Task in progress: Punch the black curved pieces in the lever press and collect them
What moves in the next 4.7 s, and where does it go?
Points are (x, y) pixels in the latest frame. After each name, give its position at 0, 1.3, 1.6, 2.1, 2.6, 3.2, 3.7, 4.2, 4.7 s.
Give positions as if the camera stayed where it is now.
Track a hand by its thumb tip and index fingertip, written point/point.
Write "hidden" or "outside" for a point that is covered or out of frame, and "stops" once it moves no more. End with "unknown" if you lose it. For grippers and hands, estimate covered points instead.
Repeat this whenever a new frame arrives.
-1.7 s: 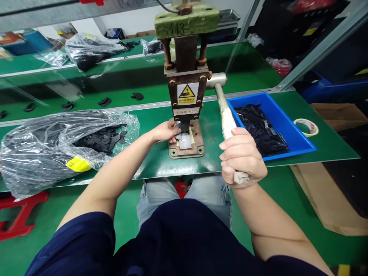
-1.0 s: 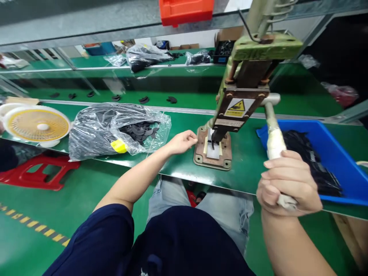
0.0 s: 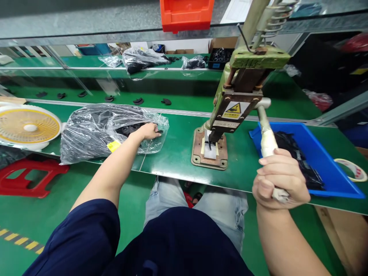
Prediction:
tape-wrapped press lever: (269, 143) (271, 145) (271, 144) (313, 134) (362, 94) stops
black curved piece: (210, 143) (210, 143) (210, 143) (210, 143) (208, 153) (204, 158) (201, 160) (202, 157) (184, 142)
black curved piece: (158, 131) (203, 139) (203, 140) (203, 141) (198, 151) (197, 155) (196, 159) (199, 160) (184, 142)
left hand: (161, 136)/(158, 132) (207, 141)/(200, 141) (209, 142)/(199, 141) (209, 142)/(201, 142) (206, 150)/(194, 150) (205, 153)/(194, 152) (203, 157)/(195, 153) (203, 156)/(191, 160) (186, 138)/(180, 141)
right hand: (262, 178)/(263, 181) (263, 180)/(264, 183) (263, 180)/(263, 183) (325, 162)/(354, 141) (209, 160)/(212, 152) (205, 162)/(203, 159) (203, 166)/(202, 165) (204, 164)/(203, 164) (217, 170)/(215, 159)

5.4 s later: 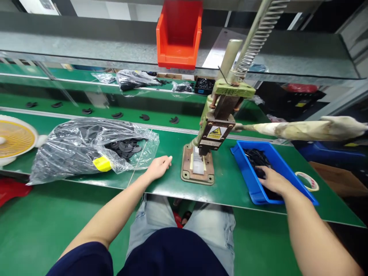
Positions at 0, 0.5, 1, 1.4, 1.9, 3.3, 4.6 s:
tape-wrapped press lever: (296, 130) (296, 130) (296, 130) (296, 130) (296, 130) (292, 130) (242, 159)
thin black strip: hidden hidden hidden (278, 181) (207, 199) (198, 159) (198, 159)
left hand: (172, 157)/(170, 167) (172, 174)/(169, 179) (172, 177)/(167, 181) (172, 177)/(168, 180) (200, 201)/(207, 194) (192, 157)/(194, 157) (138, 149)/(140, 143)

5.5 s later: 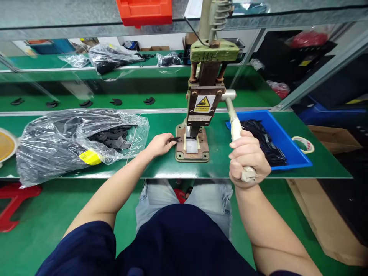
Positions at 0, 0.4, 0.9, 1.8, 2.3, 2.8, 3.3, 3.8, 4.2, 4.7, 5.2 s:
black curved piece: (174, 140) (186, 135) (186, 135) (189, 138) stops
black curved piece: hidden hidden hidden hidden (125, 143) (148, 136) (182, 134) stops
left hand: (174, 143)/(172, 143) (190, 136)/(183, 138) (192, 138)/(189, 138) (127, 141)/(123, 135) (125, 148)/(124, 143) (151, 144)/(143, 141) (186, 134)/(180, 137) stops

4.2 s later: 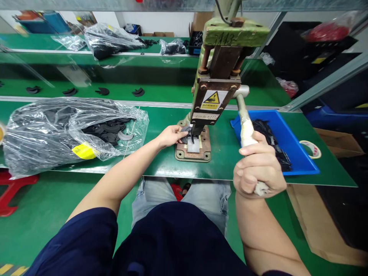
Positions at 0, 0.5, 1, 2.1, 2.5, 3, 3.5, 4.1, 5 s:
tape-wrapped press lever: (248, 133) (247, 134) (247, 134) (295, 111) (332, 76) stops
thin black strip: hidden hidden hidden hidden (194, 151) (202, 163) (197, 162) hidden hidden
black curved piece: (193, 137) (193, 137) (193, 137) (193, 137) (192, 148) (198, 161) (191, 160) (184, 162) (163, 97)
black curved piece: (185, 133) (185, 132) (184, 131) (185, 135) (179, 150) (184, 163) (181, 159) (179, 162) (163, 97)
left hand: (190, 133)/(182, 136) (190, 135)/(183, 136) (189, 133)/(183, 135) (192, 135)/(188, 136) (188, 149)/(180, 152) (196, 163)/(190, 164) (191, 160)/(183, 160) (185, 158)/(176, 160) (168, 122)/(165, 133)

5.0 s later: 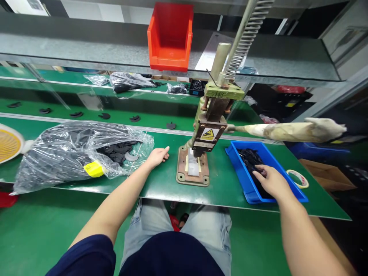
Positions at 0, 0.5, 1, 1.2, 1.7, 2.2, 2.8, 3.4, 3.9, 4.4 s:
thin black strip: hidden hidden (241, 169) (204, 176) (189, 188) (149, 169) (134, 167) (122, 161) (120, 162) (122, 165)
left hand: (171, 147)/(167, 157) (168, 160)/(166, 167) (168, 162)/(166, 157) (185, 180)/(186, 168) (186, 191)/(189, 186) (148, 171)/(147, 169) (131, 168)/(130, 167) (119, 162)/(119, 164) (117, 163)/(118, 163) (118, 166)/(120, 165)

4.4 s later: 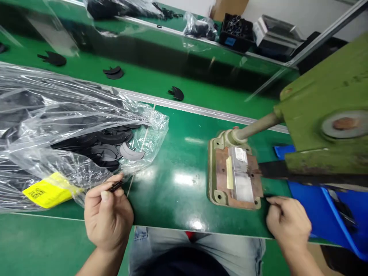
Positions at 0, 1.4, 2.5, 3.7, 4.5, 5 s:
thin black strip: (115, 186) (168, 201) outside (251, 184) (257, 187) (257, 187)
left hand: (107, 189)/(111, 185) (158, 197)/(154, 194) outside/(227, 264) (239, 181)/(235, 175) (224, 180)/(226, 167) (127, 160)/(126, 150)
right hand: (273, 204)/(268, 202) (349, 242)/(328, 226) (323, 243)/(312, 230) unknown

